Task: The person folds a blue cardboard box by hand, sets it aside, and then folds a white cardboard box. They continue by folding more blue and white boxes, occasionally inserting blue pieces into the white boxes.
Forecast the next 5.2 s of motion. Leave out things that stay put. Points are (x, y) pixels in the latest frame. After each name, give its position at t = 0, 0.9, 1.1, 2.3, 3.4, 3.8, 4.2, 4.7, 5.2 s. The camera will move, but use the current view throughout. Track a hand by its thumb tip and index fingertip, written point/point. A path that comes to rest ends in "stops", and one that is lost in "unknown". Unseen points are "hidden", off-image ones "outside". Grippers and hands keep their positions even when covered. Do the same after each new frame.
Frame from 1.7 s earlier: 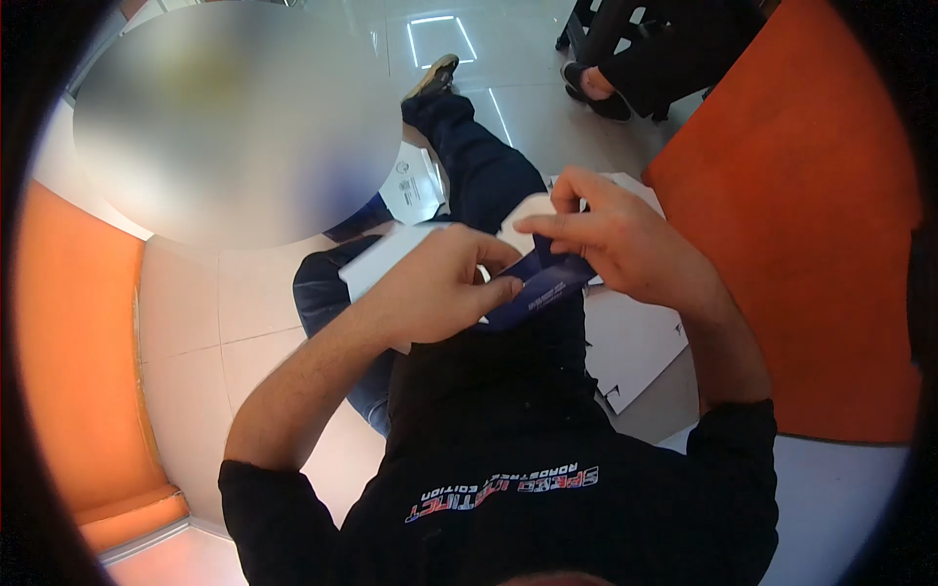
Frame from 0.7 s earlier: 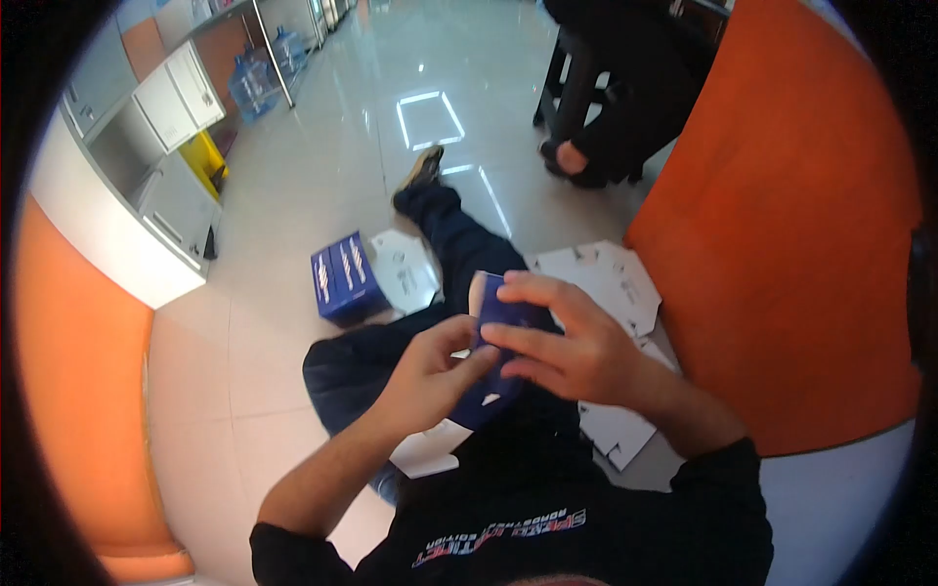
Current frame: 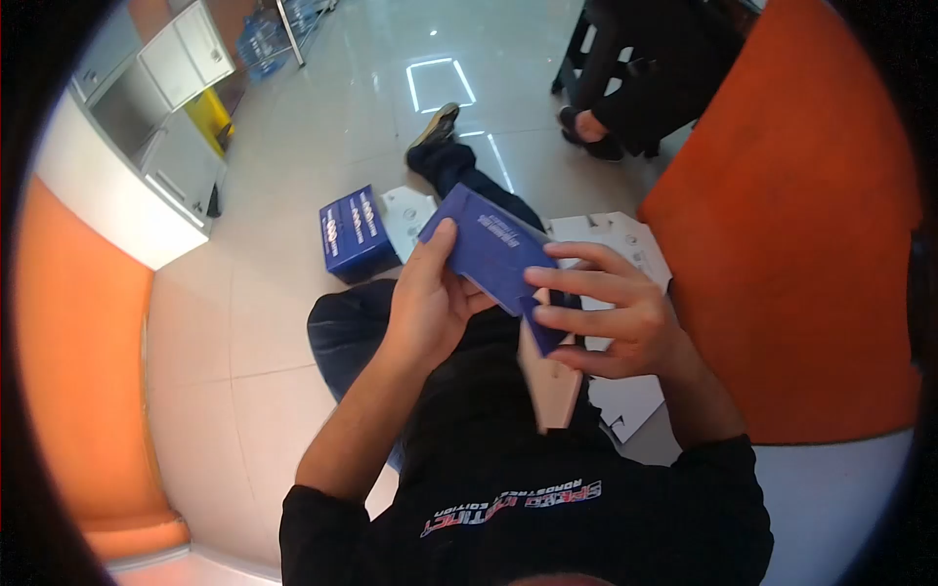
blue and white cardboard box: (501, 267) (496, 269) (500, 266) (532, 247) (506, 223) (490, 231) (495, 236) (449, 230) (446, 200)
left hand: (436, 213)/(480, 212) (408, 217)/(435, 209) (425, 221)/(453, 214) (486, 236)/(494, 228) (490, 231)/(501, 209) (495, 231)/(511, 224) (485, 246)/(507, 236) (441, 232)/(459, 209) (445, 304)/(454, 285)
right hand: (551, 348)/(535, 311) (620, 293)/(609, 267) (577, 322)/(565, 281) (615, 236)/(599, 206) (543, 270)/(527, 237) (531, 278)/(531, 263) (539, 270)/(549, 223) (493, 292)/(509, 218) (530, 259)/(585, 182)

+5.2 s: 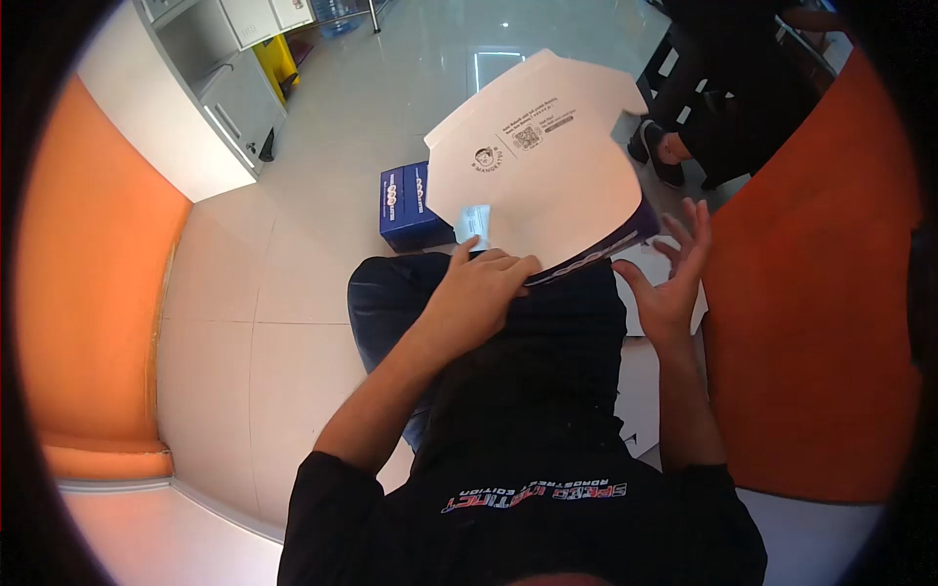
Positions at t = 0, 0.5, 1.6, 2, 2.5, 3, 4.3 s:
blue and white cardboard box: (542, 183) (464, 116) (456, 184) (458, 185) (458, 181) (458, 181) (452, 194)
left hand: (519, 285)/(533, 268) (392, 194)/(385, 169) (442, 223)/(438, 194) (441, 222)/(439, 193) (445, 221)/(440, 191) (444, 222)/(439, 194) (433, 203)/(422, 180)
right hand: (615, 258)/(678, 197) (510, 161)/(526, 154) (457, 206)/(463, 197) (455, 214)/(470, 207) (456, 211)/(471, 203) (451, 210)/(467, 207) (467, 200)/(465, 196)

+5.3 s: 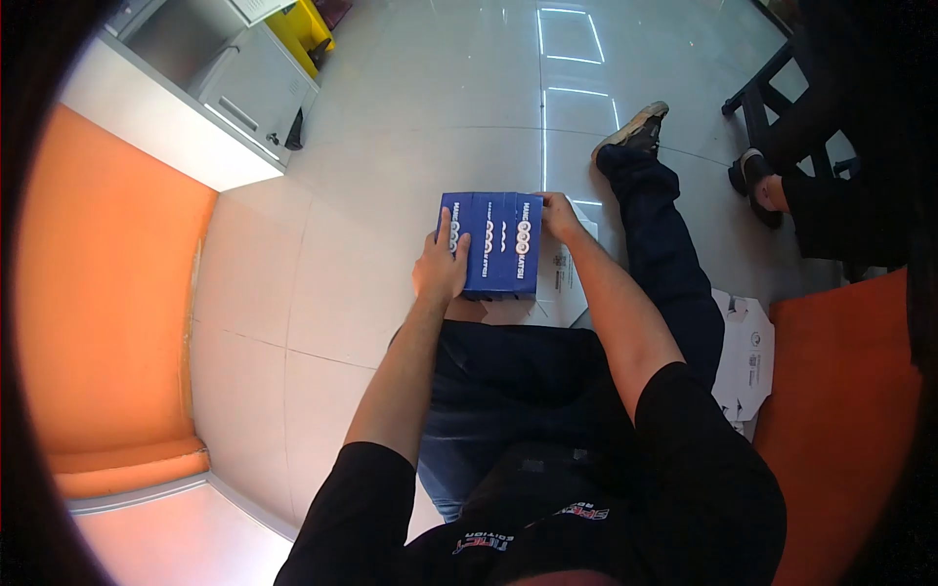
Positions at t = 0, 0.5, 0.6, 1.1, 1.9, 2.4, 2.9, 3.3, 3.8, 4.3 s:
left hand: (467, 232)/(443, 204) (468, 233)/(442, 207) (467, 232)/(441, 207) (467, 233)/(442, 205) (469, 234)/(442, 208) (468, 232)/(440, 206) (464, 230)/(438, 209) (458, 229)/(430, 211) (467, 227)/(457, 183) (469, 194)/(461, 193)
right hand: (524, 205)/(519, 195) (522, 204)/(522, 189) (535, 193)/(540, 180) (530, 184)/(516, 195) (504, 192)/(508, 177) (533, 196)/(542, 185) (534, 261)/(531, 245) stops

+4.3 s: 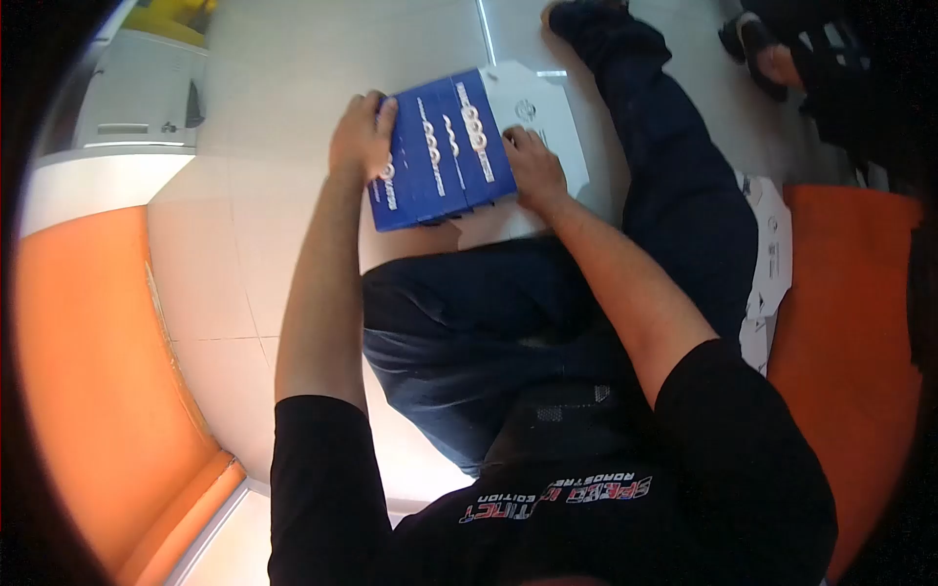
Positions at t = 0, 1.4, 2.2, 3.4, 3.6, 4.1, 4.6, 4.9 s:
blue and white cardboard box: (481, 135) (495, 163) stops
blue and white cardboard box: hidden (749, 259) (769, 260) (758, 316) (759, 320) (765, 319) (781, 321) (828, 343)
nested stack of folded blue boxes: (419, 158) (440, 209) stops
stack of flat white box blanks: (769, 242) (769, 242) (773, 285) (781, 405) (783, 426) (784, 469) stops
left hand: (393, 98)/(384, 99) (638, 504)/(648, 460) outside (548, 572)/(564, 553) (540, 563)/(559, 544) (557, 568)/(552, 526) (566, 565)/(565, 525) (570, 564)/(575, 526)
right hand: (498, 156)/(493, 139) (741, 319)/(757, 312) (779, 301)/(781, 295) (711, 336)/(721, 313) (718, 347)/(719, 328) (723, 341)/(732, 340) (773, 329)/(778, 326) (839, 368)/(847, 356)

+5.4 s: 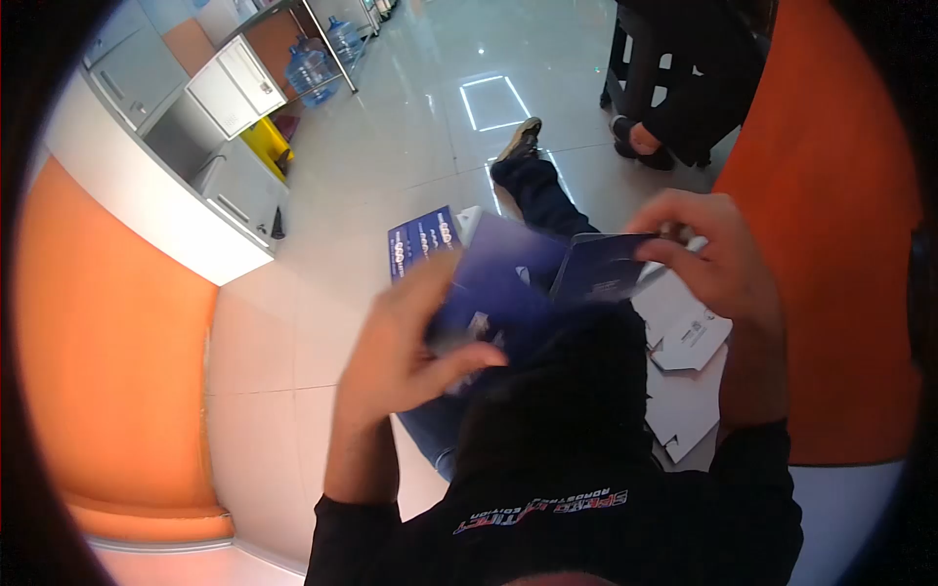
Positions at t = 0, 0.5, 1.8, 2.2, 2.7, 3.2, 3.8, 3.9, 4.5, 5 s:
blue and white cardboard box: (528, 286) (461, 289) (408, 282) (408, 278) (412, 264) (433, 264) (535, 264) (561, 275) (615, 303) (622, 312)
left hand: (501, 345)/(478, 267) (418, 407)/(465, 299) (457, 300)/(420, 259) (459, 309)/(414, 259) (460, 307)/(402, 254) (487, 314)/(440, 259) (508, 297)/(521, 274) (533, 299)/(546, 273) (592, 304)/(597, 261) (598, 315)/(603, 233)
right hand: (646, 243)/(630, 224) (467, 395)/(458, 287) (473, 341)/(453, 309) (460, 335)/(453, 304) (462, 346)/(462, 327) (464, 307)/(464, 269) (575, 240)/(580, 192) (593, 245)/(597, 197) (624, 280)/(617, 239) (626, 297)/(618, 261)

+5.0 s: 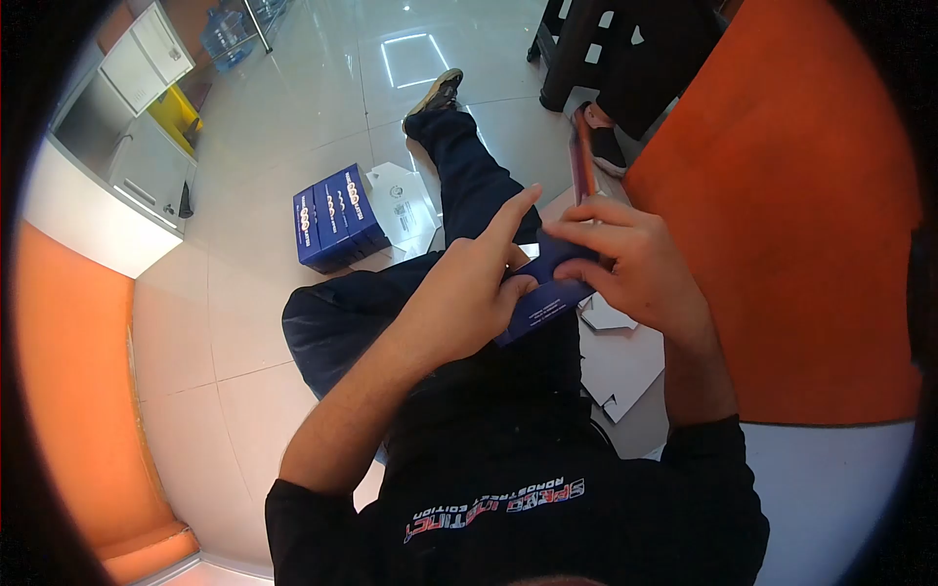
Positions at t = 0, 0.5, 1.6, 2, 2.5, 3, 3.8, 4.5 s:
blue and white cardboard box: (557, 275) (552, 286) (563, 252) (560, 264) (573, 185) (456, 243) (520, 279) (537, 275)
left hand: (531, 280)/(535, 185) (530, 306)/(520, 189) (540, 293)/(530, 198) (535, 302)/(540, 217) (494, 286)/(480, 177) (503, 278)/(493, 246) (506, 329)/(521, 320) (550, 310)/(544, 300)
right hand: (563, 259)/(553, 218) (563, 273)/(550, 257) (570, 291)/(579, 207) (566, 283)/(573, 217) (602, 236)/(625, 178) (561, 240)/(580, 176) (585, 323)/(589, 311) (575, 270)/(584, 249)

